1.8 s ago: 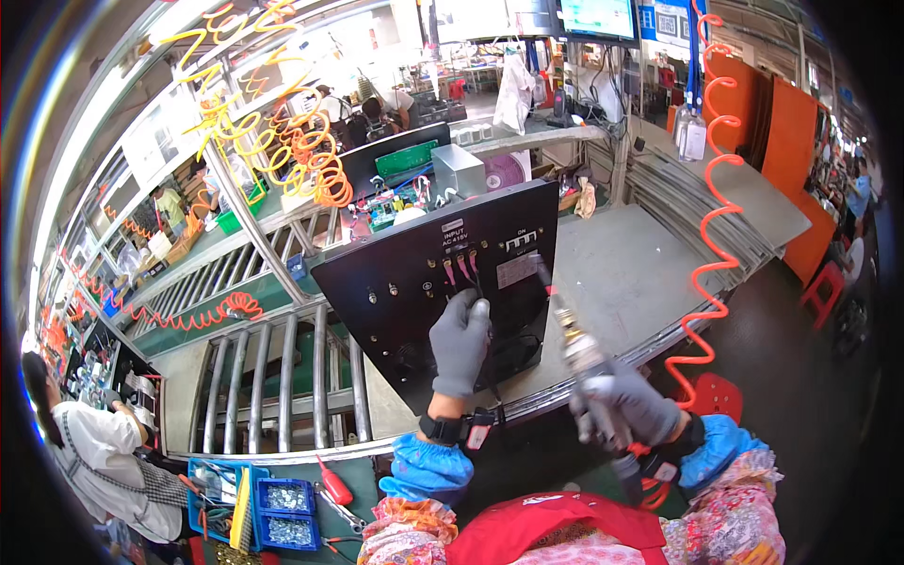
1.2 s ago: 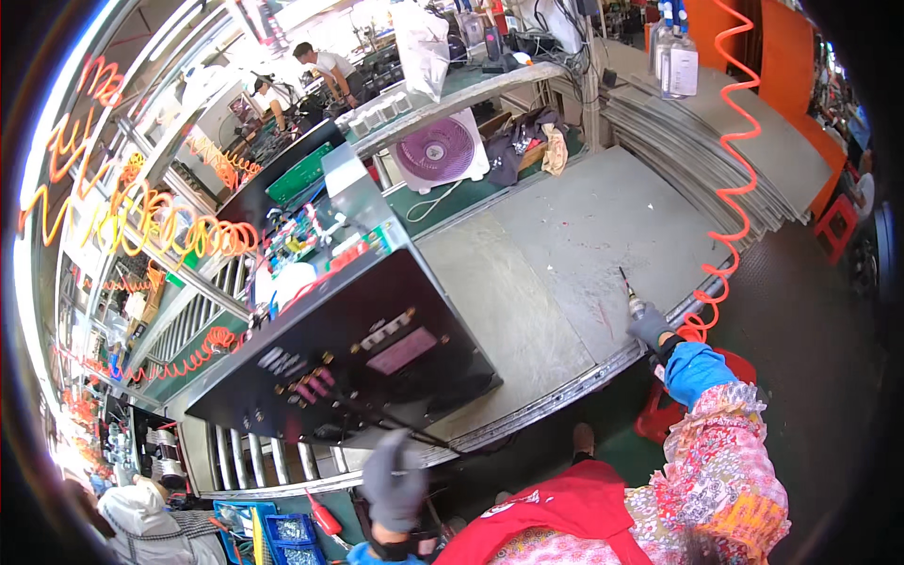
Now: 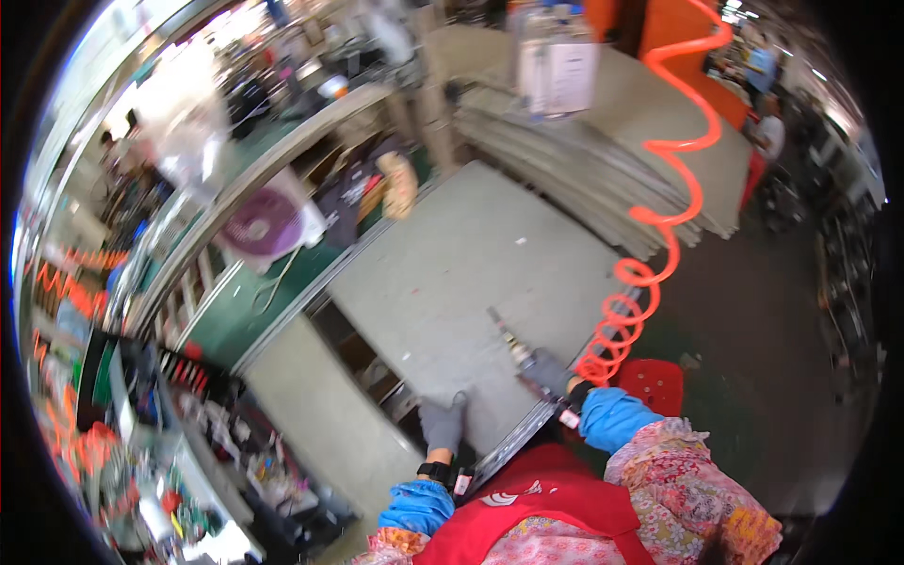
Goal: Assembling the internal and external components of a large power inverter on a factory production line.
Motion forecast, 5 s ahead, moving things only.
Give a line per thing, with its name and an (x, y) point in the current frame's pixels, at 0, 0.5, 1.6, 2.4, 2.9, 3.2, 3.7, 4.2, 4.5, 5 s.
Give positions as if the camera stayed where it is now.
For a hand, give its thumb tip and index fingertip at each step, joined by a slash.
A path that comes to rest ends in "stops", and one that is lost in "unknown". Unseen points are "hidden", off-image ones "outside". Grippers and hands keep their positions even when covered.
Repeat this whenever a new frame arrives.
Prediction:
black open power inverter chassis: (198, 473) (198, 473) (198, 473) (198, 473) (198, 473) (198, 473) (194, 523) (218, 508) (245, 464) (257, 456)
pneumatic screwdriver with orange coiled hose: (521, 355) (564, 274) (713, 189) (664, 137) (676, 140) (685, 142) (707, 148) stops
grey pallet board with red specks: (473, 304) (496, 285) (577, 221) (637, 121) stops
beige-grey pallet board: (311, 431) (311, 431) (311, 431) (311, 431) (311, 431) (311, 431) (311, 431) (392, 534) (434, 514) (451, 516)
left hand: (459, 396)/(418, 401) (428, 384)/(397, 397) (437, 371)/(451, 358) (609, 249)/(602, 267) outside outside outside outside outside outside/(248, 563)
right hand: (515, 371)/(527, 367) (574, 282)/(581, 279) (731, 223)/(732, 213) (667, 137)/(676, 135) (668, 177)/(652, 153) (595, 341)/(571, 304) outside/(417, 550) outside (238, 564)/(220, 550) (279, 547)/(265, 522)

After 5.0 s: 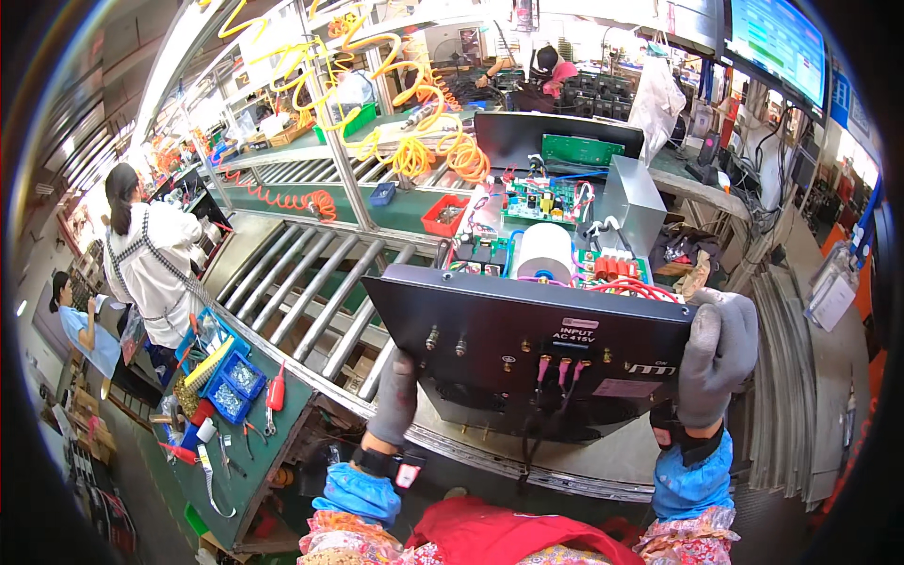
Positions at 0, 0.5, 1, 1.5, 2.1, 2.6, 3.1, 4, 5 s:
black open power inverter chassis: (544, 297) (579, 302) (569, 301) (577, 297) (551, 299) (559, 304) (560, 297) (548, 301) (548, 301)
beige-grey pallet board: (593, 455) (426, 335) (426, 335) (426, 335) hidden hidden hidden hidden hidden
left hand: (389, 353)/(416, 326) (465, 175)/(461, 158) (494, 148)/(499, 142) (464, 154)/(465, 147) (371, 235)/(358, 208) (456, 256)/(459, 252) (452, 256)/(456, 253) (236, 233)/(227, 221) (298, 411)/(292, 412)
right hand: (708, 310)/(705, 299) (716, 320)/(715, 309) (577, 293)/(593, 310) (677, 296)/(686, 309) (786, 358)/(757, 310) (746, 379)/(750, 348) (743, 377)/(746, 346) (759, 373)/(756, 338) unknown

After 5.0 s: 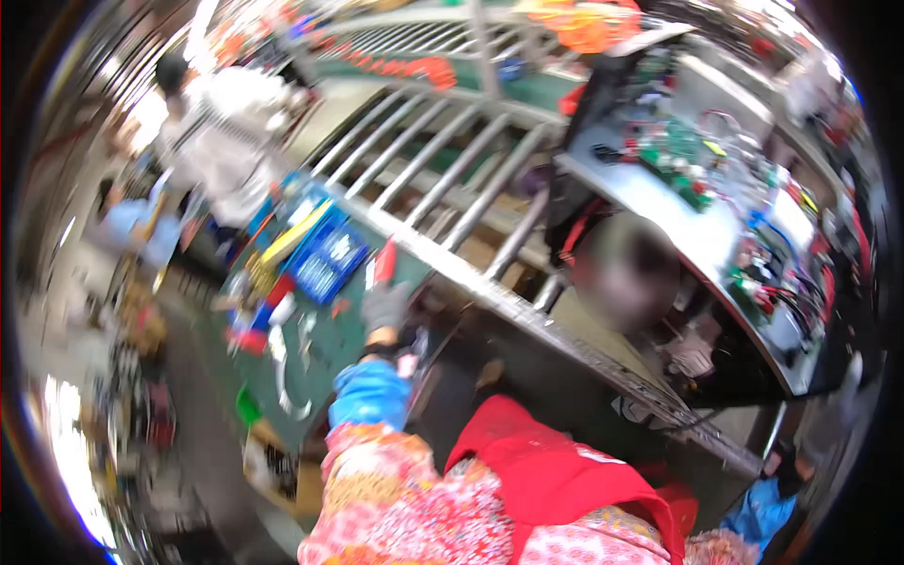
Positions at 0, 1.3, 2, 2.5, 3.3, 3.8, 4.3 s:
red glue bottle with long nozzle: (383, 266) (610, 263) (620, 217) (622, 216) (630, 219) (661, 257) (694, 332)
left hand: (408, 286)/(397, 287) (599, 258)/(604, 274) (614, 213)/(616, 234) (621, 209)/(624, 228) (624, 215)/(625, 234) (616, 244)/(630, 235) (588, 67)/(576, 42)

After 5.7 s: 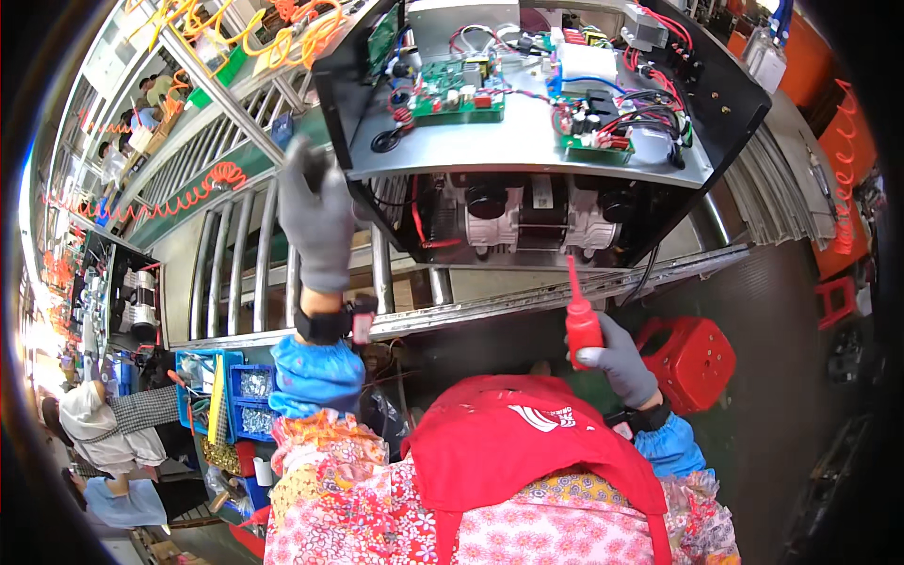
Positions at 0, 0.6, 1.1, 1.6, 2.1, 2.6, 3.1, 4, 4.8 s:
black open power inverter chassis: (537, 134) (537, 134) (537, 134) (537, 134) (520, 121) (512, 133) (517, 138) (540, 135) (635, 93)
red glue bottle with long nozzle: (582, 328) (374, 353) (288, 367) (294, 376) stops
left hand: (341, 171)/(320, 136) (378, 353)/(388, 346) (304, 371)/(288, 381) (382, 298)/(356, 282) (410, 264)/(407, 259) (423, 291)/(416, 287) (431, 298)/(423, 294) (436, 287)/(427, 277) (442, 374)/(441, 372)
right hand: (585, 354)/(578, 320) (413, 381)/(413, 346) (567, 323)/(569, 317) (614, 267)/(623, 254) (616, 289)/(617, 282) (629, 313)/(631, 309) (631, 311)/(633, 307) (606, 293)/(609, 287) (698, 300)/(695, 298)

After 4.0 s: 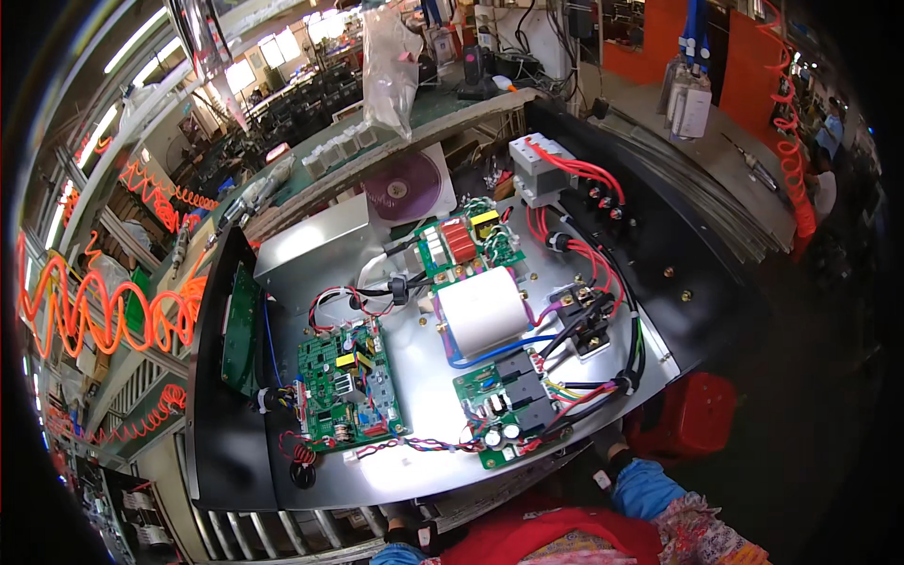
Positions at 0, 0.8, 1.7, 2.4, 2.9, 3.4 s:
black open power inverter chassis: (459, 346) (492, 375) (484, 434) (403, 378) (430, 386) (484, 404)
left hand: (417, 490)/(405, 480) outside outside (355, 507)/(338, 496) (343, 503)/(331, 485) (336, 524)/(341, 502)
right hand: (585, 427)/(585, 416) (680, 425)/(677, 419) (676, 433)/(676, 397) (617, 371)/(632, 323) (617, 360)/(617, 317) (641, 386)/(646, 360)

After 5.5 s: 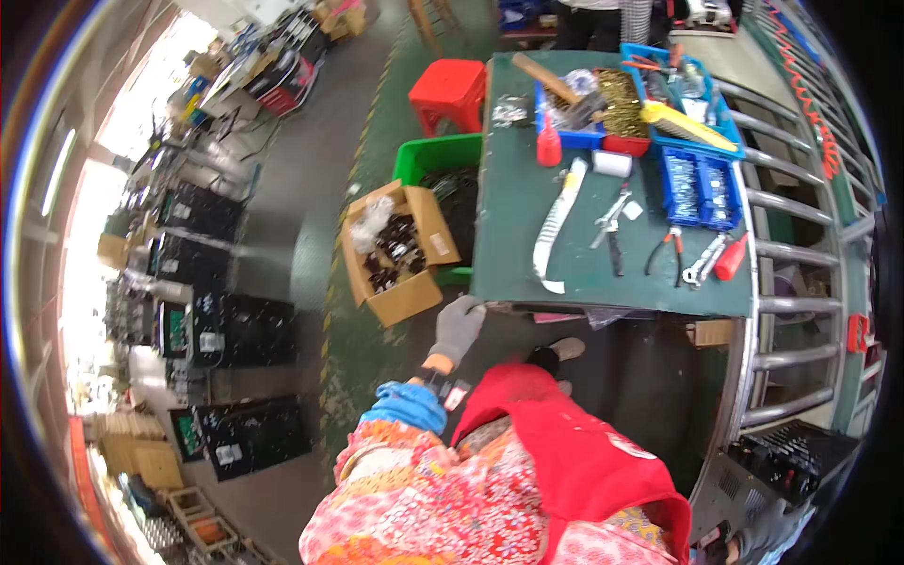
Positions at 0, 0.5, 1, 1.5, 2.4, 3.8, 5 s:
hammer with wooden handle: (557, 86) (557, 86) (557, 86) (554, 99) (520, 51) hidden hidden
left hand: (483, 304)/(485, 300) (631, 135)/(627, 121) (640, 127)/(639, 112) (533, 86)/(542, 83) (573, 77)/(575, 68) (685, 198)/(681, 204) outside
right hand: (792, 504)/(817, 493) (757, 527)/(784, 524) (638, 535)/(647, 551) (669, 490)/(690, 489) (640, 480)/(653, 477) (522, 498)/(520, 500) unknown

